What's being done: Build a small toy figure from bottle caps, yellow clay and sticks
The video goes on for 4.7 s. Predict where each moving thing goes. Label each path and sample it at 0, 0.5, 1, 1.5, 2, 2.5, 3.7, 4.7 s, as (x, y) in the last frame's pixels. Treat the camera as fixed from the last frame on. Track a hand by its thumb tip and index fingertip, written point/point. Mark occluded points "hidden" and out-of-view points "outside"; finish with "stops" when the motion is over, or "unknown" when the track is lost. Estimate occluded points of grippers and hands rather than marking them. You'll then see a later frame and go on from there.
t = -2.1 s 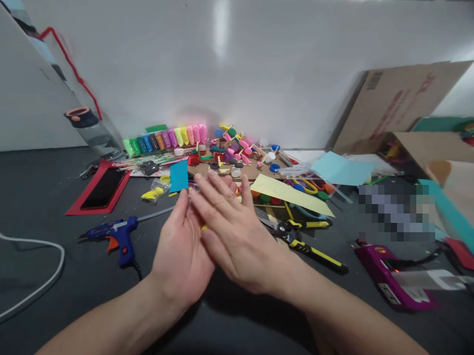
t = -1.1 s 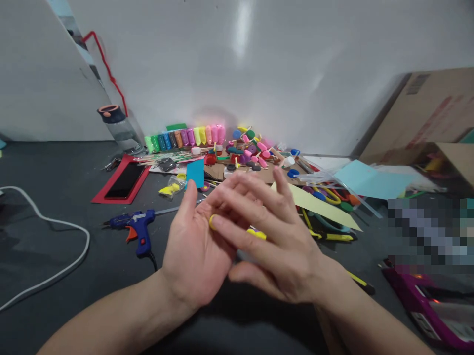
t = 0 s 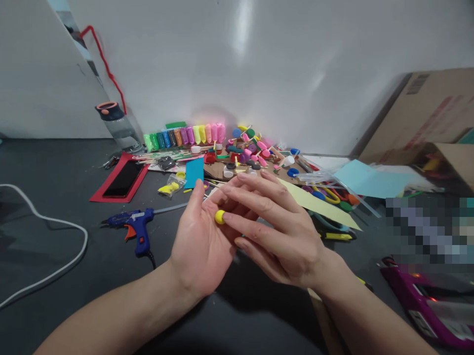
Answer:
yellow clay piece: (220, 217) (220, 218) (219, 219) (218, 219) (227, 220) (234, 226) (240, 224) (259, 203)
left hand: (206, 179)/(244, 173) (205, 179)/(247, 172) (206, 179)/(249, 171) (204, 180)/(247, 174) (211, 182)/(251, 178) (224, 182)/(259, 186) (228, 180)/(257, 175) (250, 206)/(262, 198)
right hand: (237, 237)/(223, 220) (239, 239)/(223, 219) (238, 236)/(221, 225) (235, 238)/(217, 229) (231, 233)/(228, 227) (242, 220)/(245, 221) (246, 222)/(238, 221) (264, 211)/(261, 207)

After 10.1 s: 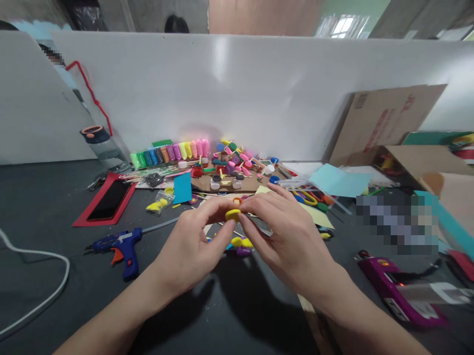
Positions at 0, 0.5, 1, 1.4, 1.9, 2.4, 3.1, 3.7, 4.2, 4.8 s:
yellow clay piece: (233, 212) (232, 213) (231, 212) (232, 215) (230, 214) (232, 214) (229, 221) (216, 229) (217, 236) (218, 236)
left hand: (235, 219)/(245, 207) (232, 215)/(241, 210) (229, 215)/(239, 209) (231, 217)/(241, 212) (228, 216)/(238, 214) (234, 217)/(244, 215) (202, 187)/(234, 190) (194, 192)/(238, 189) (201, 196)/(240, 192) (209, 206)/(230, 205)
right hand: (241, 214)/(238, 219) (238, 215)/(237, 220) (238, 218)/(237, 220) (241, 217)/(239, 221) (236, 217)/(235, 221) (239, 216)/(240, 224) (237, 215)/(233, 225) (228, 239)/(219, 238) (222, 245)/(220, 249) (222, 248)/(214, 241)

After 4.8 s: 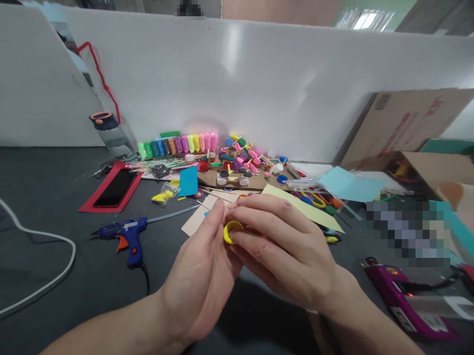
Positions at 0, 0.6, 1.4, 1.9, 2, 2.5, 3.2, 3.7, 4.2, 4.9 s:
yellow clay piece: (231, 232) (231, 230) (239, 229) (221, 205) (217, 203) (218, 200) (202, 213) (208, 232) (216, 240) (218, 242)
long wooden stick: hidden hidden hidden hidden hidden hidden hidden (276, 200) (268, 252) (263, 262)
left hand: (222, 201)/(248, 201) (221, 198)/(247, 193) (238, 210)/(254, 202) (217, 192)/(234, 184) (214, 192)/(230, 182) (216, 188)/(230, 177) (202, 204)/(215, 193) (206, 220)/(220, 212) (213, 223)/(230, 220) (214, 228)/(233, 222)
right hand: (235, 245)/(227, 237) (236, 243)/(230, 240) (241, 238)/(243, 230) (336, 156)/(324, 160) (321, 163)/(312, 168) (263, 226)/(264, 215) unknown

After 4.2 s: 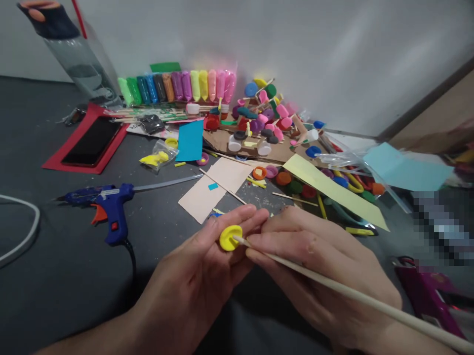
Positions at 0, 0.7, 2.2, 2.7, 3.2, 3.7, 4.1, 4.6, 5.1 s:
yellow clay piece: (231, 238) (234, 238) (230, 231) (230, 230) (228, 226) (226, 223) (225, 222) (222, 218) (223, 218)
long wooden stick: (354, 294) (321, 295) (336, 281) (318, 301) (282, 301) (316, 297) (314, 300) (308, 302) (321, 301)
left hand: (227, 209)/(258, 207) (227, 215)/(260, 210) (224, 218)/(246, 204) (215, 205)/(247, 202) (211, 200)/(242, 198) (207, 197)/(239, 195) (224, 213)/(235, 197) (220, 209)/(233, 195) (218, 204)/(233, 193)
right hand: (255, 253)/(250, 253) (250, 252)/(246, 257) (242, 242)/(238, 245) (242, 244)/(234, 246) (243, 249)/(229, 250) (243, 245)/(232, 250) (243, 246)/(229, 248) (241, 250)/(232, 257) (240, 251)/(228, 248)

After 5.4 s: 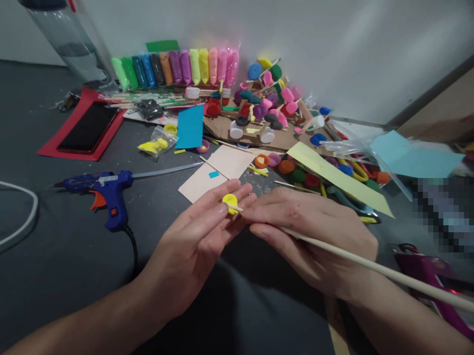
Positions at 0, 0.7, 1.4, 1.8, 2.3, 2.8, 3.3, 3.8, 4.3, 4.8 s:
yellow clay piece: (230, 203) (229, 208) (230, 204) (230, 210) (229, 213) (228, 213) (226, 211) (226, 207) (225, 206) (227, 209)
long wooden stick: (354, 257) (346, 267) (335, 279) (332, 282) (317, 284) (316, 295) (330, 276) (332, 278) (330, 283) (328, 223)
left hand: (231, 195)/(241, 180) (229, 196)/(250, 187) (238, 201)/(246, 178) (226, 194)/(256, 179) (225, 187)/(259, 187) (230, 194)/(255, 187) (229, 193)/(252, 187) (224, 190)/(247, 185) (234, 198)/(247, 186) (235, 199)/(251, 190)
right hand: (250, 227)/(241, 227) (253, 232)/(240, 238) (255, 229)/(245, 232) (263, 237)/(252, 238) (255, 240)/(245, 248) (244, 235)/(239, 233) (256, 232)/(240, 236) (258, 231)/(244, 239) (251, 235)/(242, 233) (274, 216)/(263, 214)

